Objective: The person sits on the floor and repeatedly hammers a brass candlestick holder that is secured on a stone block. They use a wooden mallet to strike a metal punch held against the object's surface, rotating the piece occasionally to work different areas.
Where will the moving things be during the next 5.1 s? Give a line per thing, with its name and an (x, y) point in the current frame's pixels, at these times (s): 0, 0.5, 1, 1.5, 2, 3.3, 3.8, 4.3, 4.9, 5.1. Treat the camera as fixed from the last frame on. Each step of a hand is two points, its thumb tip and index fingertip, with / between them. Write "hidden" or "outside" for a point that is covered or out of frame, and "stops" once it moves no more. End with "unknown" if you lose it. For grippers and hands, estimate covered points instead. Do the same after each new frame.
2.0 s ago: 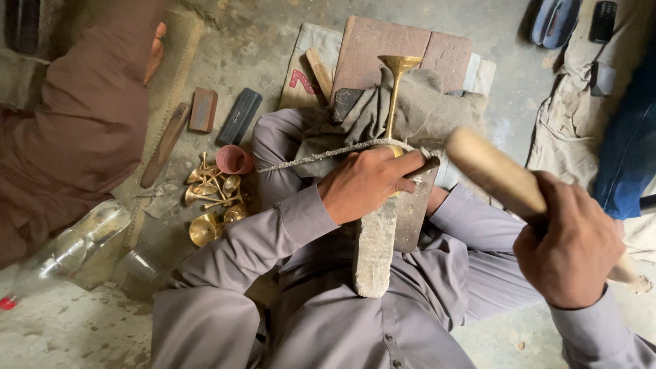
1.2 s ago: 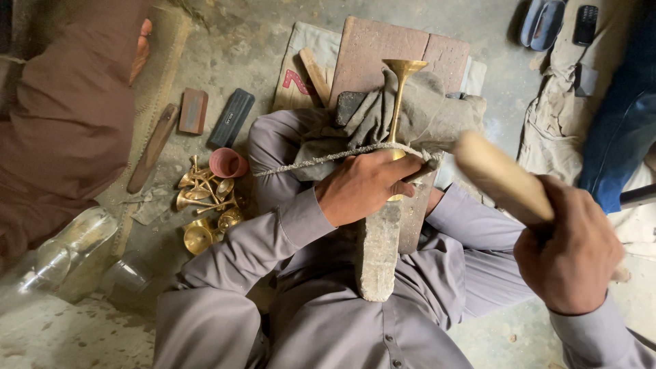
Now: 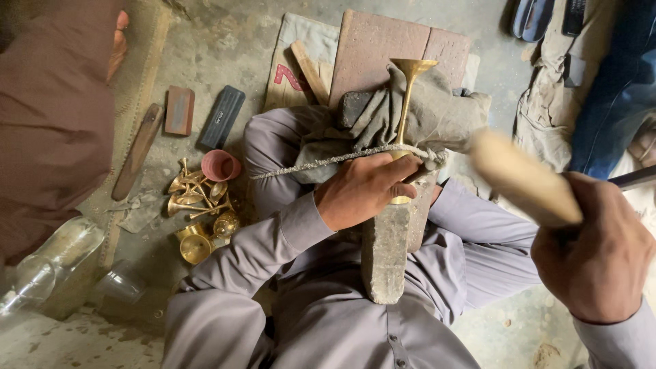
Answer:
wooden mallet stick: (541, 192) (521, 188) (539, 192) (499, 191) (527, 194) (426, 156) (462, 191) (540, 202) (539, 166) (594, 142)
metal punch: (414, 176) (410, 174) (404, 175) (401, 179) (400, 172) (371, 175) (371, 180) (445, 164) (453, 164) (452, 165)
left hand: (418, 194)/(422, 162) (413, 192)/(412, 164) (408, 190)/(409, 163) (407, 192)/(408, 166) (402, 192)/(403, 164) (382, 195)/(368, 177) (387, 200)/(376, 184) (450, 186)/(451, 148) (447, 184)/(454, 153) (451, 180)/(460, 149)
right hand: (555, 223)/(566, 180) (559, 219)/(574, 173) (559, 213)/(557, 170) (550, 220)/(556, 171) (558, 225)/(555, 177) (403, 194)/(438, 168) (437, 206)/(445, 195) (509, 238)/(515, 205) (562, 208)/(569, 168) (552, 195)/(566, 173)

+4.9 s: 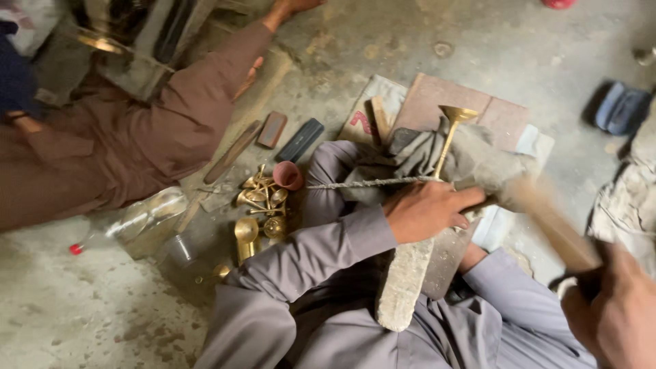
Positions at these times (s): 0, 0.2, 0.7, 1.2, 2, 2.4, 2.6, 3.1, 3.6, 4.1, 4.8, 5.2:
wooden mallet stick: (564, 238) (617, 226) (610, 228) (580, 236) (606, 227) (562, 228) (570, 227) (592, 213) (560, 236) (615, 241) (600, 259) (609, 257)
metal punch: (476, 206) (475, 207) (480, 209) (479, 206) (474, 205) (476, 207) (475, 209) (473, 209) (470, 210) (465, 209) (460, 210) (455, 205)
left hand: (467, 223)/(479, 196) (471, 221)/(485, 195) (471, 225)/(480, 200) (469, 222)/(472, 200) (466, 224)/(475, 201) (465, 225)/(473, 200) (464, 221)/(477, 199) (458, 222)/(479, 201) (456, 222)/(469, 202) (450, 223)/(458, 204) (452, 224)/(458, 204) (445, 219)/(453, 198)
right hand: (579, 285)/(594, 247) (570, 267)/(588, 249) (585, 275)/(616, 241) (594, 284)/(606, 237) (598, 270)/(607, 229) (581, 273)/(603, 236) (582, 265)/(607, 230) (560, 249)/(603, 222) (564, 268)/(601, 240) (588, 281)/(616, 255) (593, 289)/(611, 249) (575, 277)/(596, 239)

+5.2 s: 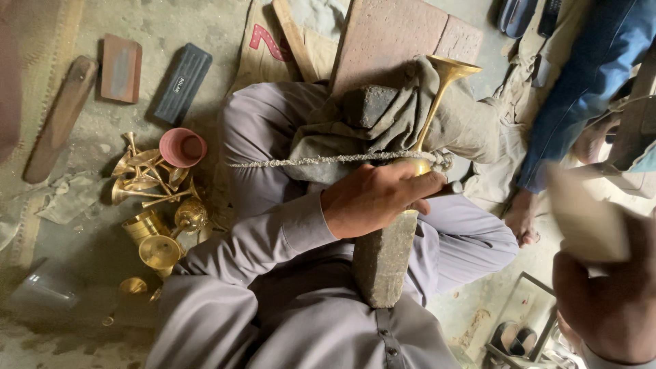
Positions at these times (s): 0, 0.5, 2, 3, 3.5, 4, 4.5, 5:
wooden mallet stick: (594, 223) (614, 214) (449, 236) (479, 321) (479, 321) (455, 277) (589, 296) hidden
metal punch: (443, 190) (443, 195) (324, 184) (315, 215) (311, 230) (341, 191) (425, 155) (449, 161)
long-stemmed brass candlestick holder: (421, 138) (421, 138) (421, 138) (431, 100) (418, 116) stops
left hand: (430, 205)/(442, 182) (427, 209)/(444, 182) (348, 196)/(337, 185) (372, 289)/(380, 271) (326, 232)/(316, 215) (368, 201)/(346, 171) (438, 176)/(430, 143) (444, 176)/(454, 153)
right hand: (565, 247)/(589, 209) (572, 245)/(579, 211) (437, 254)/(452, 236) (407, 153)/(404, 126) (416, 199)/(406, 208) (411, 246)/(402, 232) (456, 251)/(461, 231) (539, 211)/(580, 173)

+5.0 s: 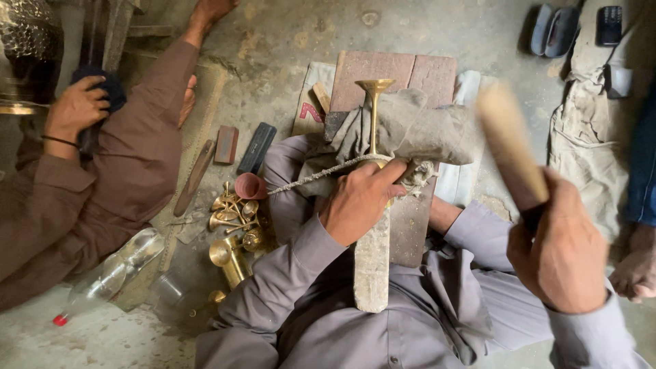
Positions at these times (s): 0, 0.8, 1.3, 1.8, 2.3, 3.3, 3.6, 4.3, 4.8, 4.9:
wooden mallet stick: (523, 169) (426, 171) (402, 161) (400, 155) (392, 168) (403, 174) (418, 161) (403, 171) (413, 162) (405, 176)
metal punch: (402, 174) (404, 179) (404, 179) (404, 178) (400, 182) (390, 184) (388, 186) (383, 187) stops
left hand: (403, 187)/(402, 167) (402, 192)/(403, 171) (401, 193)/(401, 173) (397, 195)/(402, 173) (394, 196)/(398, 175) (389, 198)/(385, 176) (386, 200)/(384, 179) (384, 202)/(381, 180) stops
right hand: (525, 216)/(547, 168) (538, 222)/(540, 175) (524, 229)/(533, 171) (518, 227)/(536, 168) (529, 229)/(524, 180) (533, 240)/(508, 183) (512, 231)/(524, 178) (523, 226)/(507, 171) (497, 225)/(508, 177) (529, 240)/(509, 187)

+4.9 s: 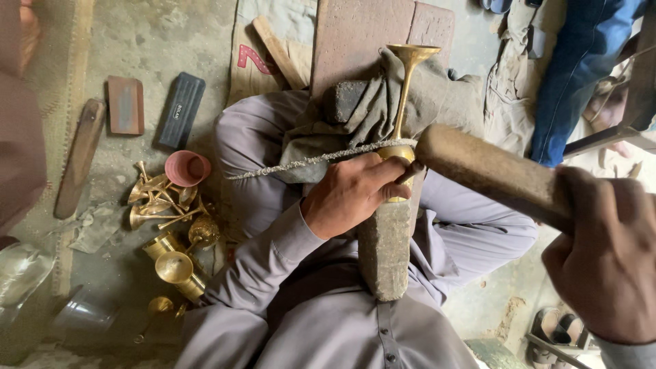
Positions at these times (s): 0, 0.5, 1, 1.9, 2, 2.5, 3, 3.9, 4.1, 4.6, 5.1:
wooden mallet stick: (512, 184) (525, 181) (521, 173) (493, 175) (513, 165) (486, 175) (471, 172) (433, 174) (451, 183) (537, 181) (523, 150)
metal punch: (408, 173) (401, 170) (396, 172) (381, 178) (386, 175) (383, 178) (377, 173) (391, 200) (378, 198) (435, 153) (441, 157)
left hand: (411, 192)/(405, 166) (406, 193)/(402, 164) (402, 195)/(393, 173) (393, 194)/(394, 168) (394, 194)/(392, 169) (392, 196)/(387, 174) (390, 190)/(382, 171) (401, 211)/(390, 198) (394, 211)/(381, 199) (447, 176)/(430, 149) (445, 178)/(440, 148)
right hand: (582, 229)/(576, 177) (572, 221)/(577, 160) (580, 216)/(578, 152) (569, 208)/(554, 149) (567, 209)/(550, 150) (549, 206)/(539, 146) (530, 207)/(525, 151) (425, 214)/(411, 182) (434, 224)/(435, 186) (484, 223)/(515, 188) (556, 175)/(568, 142)

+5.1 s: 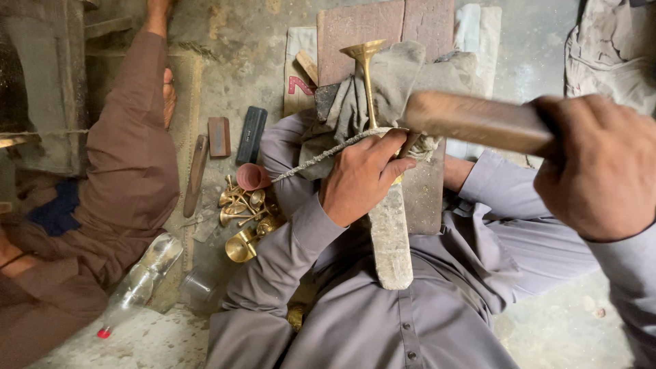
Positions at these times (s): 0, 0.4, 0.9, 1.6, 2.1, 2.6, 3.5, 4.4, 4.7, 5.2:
wooden mallet stick: (497, 125) (494, 130) (522, 120) (537, 104) (526, 131) (493, 151) (555, 123) (509, 139) (523, 143) (548, 126)
metal punch: (407, 144) (406, 150) (407, 145) (406, 151) (409, 154) (403, 156) (409, 157) (396, 159) (394, 163) (389, 163)
left hand: (414, 163)/(405, 135) (409, 166)/(402, 139) (407, 170)/(399, 145) (405, 175)/(400, 147) (409, 174)/(406, 150) (405, 175)/(402, 147) (407, 176)/(402, 156) (395, 177)/(389, 157) (394, 179)/(390, 158) (389, 183)/(384, 160)
right hand: (547, 147)/(541, 108) (550, 158)/(533, 104) (553, 160)/(551, 98) (545, 162)/(545, 104) (536, 168)/(528, 124) (550, 166)/(524, 129) (544, 171)/(522, 132) (536, 167)/(513, 127) (534, 166)/(511, 126) (532, 166)/(508, 124)

